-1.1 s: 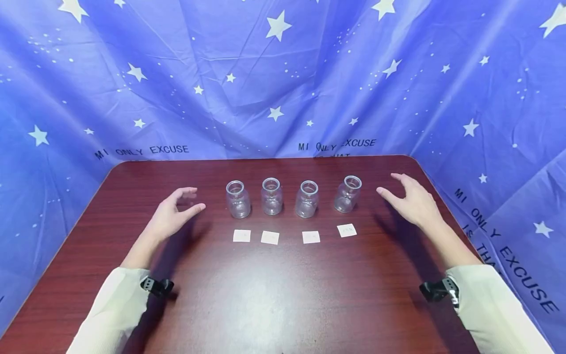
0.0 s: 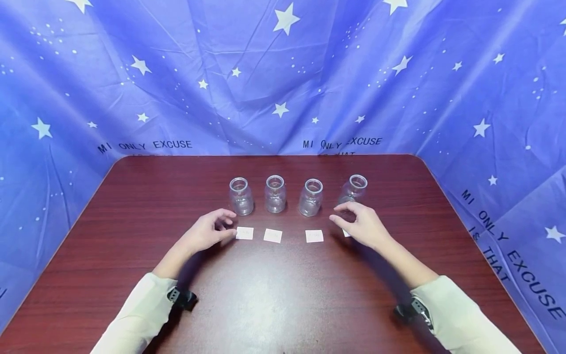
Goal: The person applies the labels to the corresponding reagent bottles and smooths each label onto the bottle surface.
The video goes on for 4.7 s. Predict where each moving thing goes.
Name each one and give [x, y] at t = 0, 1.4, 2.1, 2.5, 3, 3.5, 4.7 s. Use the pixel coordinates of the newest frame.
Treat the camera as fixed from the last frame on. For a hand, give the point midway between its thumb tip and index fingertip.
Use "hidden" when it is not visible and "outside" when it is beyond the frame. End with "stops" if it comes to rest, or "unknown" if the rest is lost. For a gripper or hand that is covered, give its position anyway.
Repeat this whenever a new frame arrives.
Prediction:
white adhesive label with writing: [245, 233] [245, 233] [245, 232] [246, 226] [247, 223] [248, 222] [257, 227]
left hand: [238, 226] [240, 234] [240, 235] [240, 230] [242, 228] [248, 228] [260, 230]
right hand: [338, 214] [258, 234] [252, 236] [254, 232] [255, 228] [254, 229] [263, 229]

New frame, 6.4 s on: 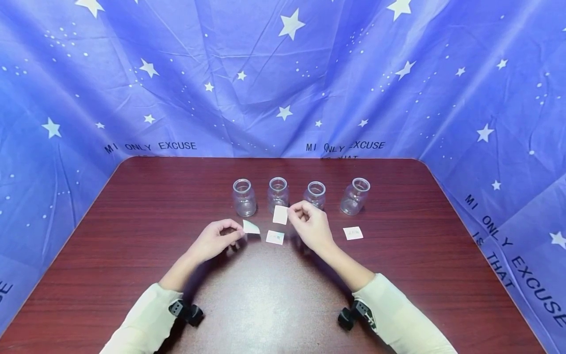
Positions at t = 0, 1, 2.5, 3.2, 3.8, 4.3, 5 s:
white adhesive label with writing: [280, 214] [281, 218] [270, 225] [270, 224] [267, 223] [264, 222] [255, 220]
white label backing paper: [251, 227] [246, 237] hidden [246, 239] stops
left hand: [246, 236] [234, 247] [266, 229] [265, 224] [261, 223] [258, 223] [249, 223]
right hand: [293, 213] [293, 216] [282, 224] [274, 234] [279, 228] [277, 224] [268, 223]

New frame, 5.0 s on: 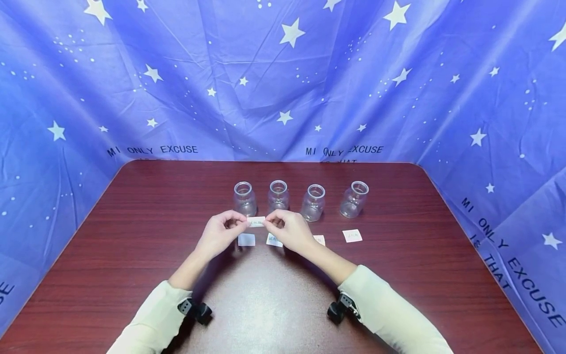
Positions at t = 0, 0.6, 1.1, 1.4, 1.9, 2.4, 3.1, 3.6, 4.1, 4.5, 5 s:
white adhesive label with writing: [256, 221] [249, 217] [247, 214] stops
left hand: [250, 225] [244, 222] [242, 219] [241, 217] [240, 215] [239, 214] [237, 208] [238, 204] stops
right hand: [269, 224] [262, 219] [259, 216] [257, 214] [256, 213] [255, 213] [256, 211] [254, 206] stops

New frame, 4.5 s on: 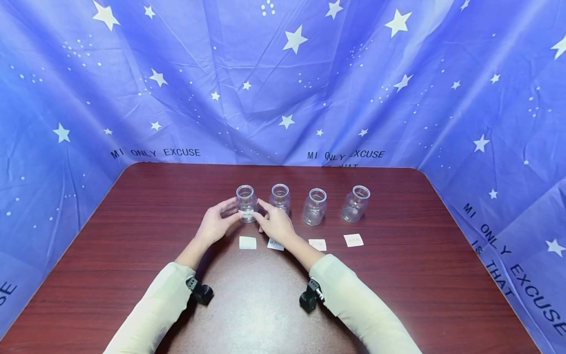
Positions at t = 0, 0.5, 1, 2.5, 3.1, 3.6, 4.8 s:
left hand: [244, 207] [243, 206] [242, 205] [264, 232] [272, 241] [272, 244] [273, 237]
right hand: [257, 206] [257, 205] [258, 203] [276, 233] [286, 245] [286, 247] [289, 238]

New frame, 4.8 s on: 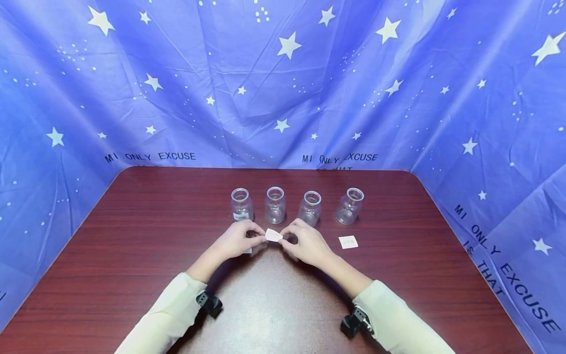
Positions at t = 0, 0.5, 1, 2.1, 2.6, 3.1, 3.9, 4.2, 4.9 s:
white adhesive label with writing: [273, 235] [275, 231] [274, 230] [274, 234] [274, 234] [278, 232] [289, 222] [294, 221] [298, 221]
left hand: [268, 239] [268, 237] [270, 236] [276, 238] [276, 237] [276, 237] [274, 239] [274, 240] [278, 248]
right hand: [284, 241] [285, 237] [284, 234] [279, 238] [278, 239] [287, 234] [301, 223] [307, 221] [311, 221]

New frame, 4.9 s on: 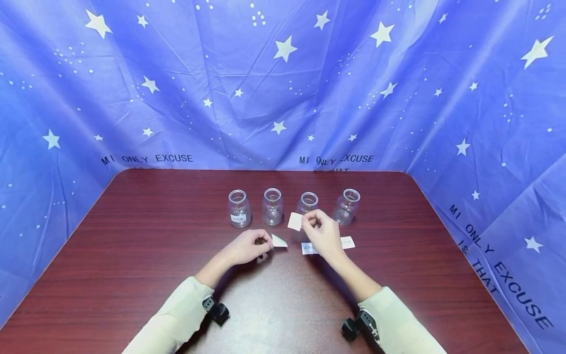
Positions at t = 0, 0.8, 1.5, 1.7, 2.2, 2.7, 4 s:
white adhesive label with writing: [295, 221] [293, 223] [293, 225] [293, 226] [291, 227] [288, 230] [285, 233]
left hand: [275, 248] [270, 251] [268, 251] [269, 250] [269, 245] [274, 238] [283, 233]
right hand: [308, 221] [306, 223] [306, 224] [306, 224] [304, 227] [300, 229] [294, 238]

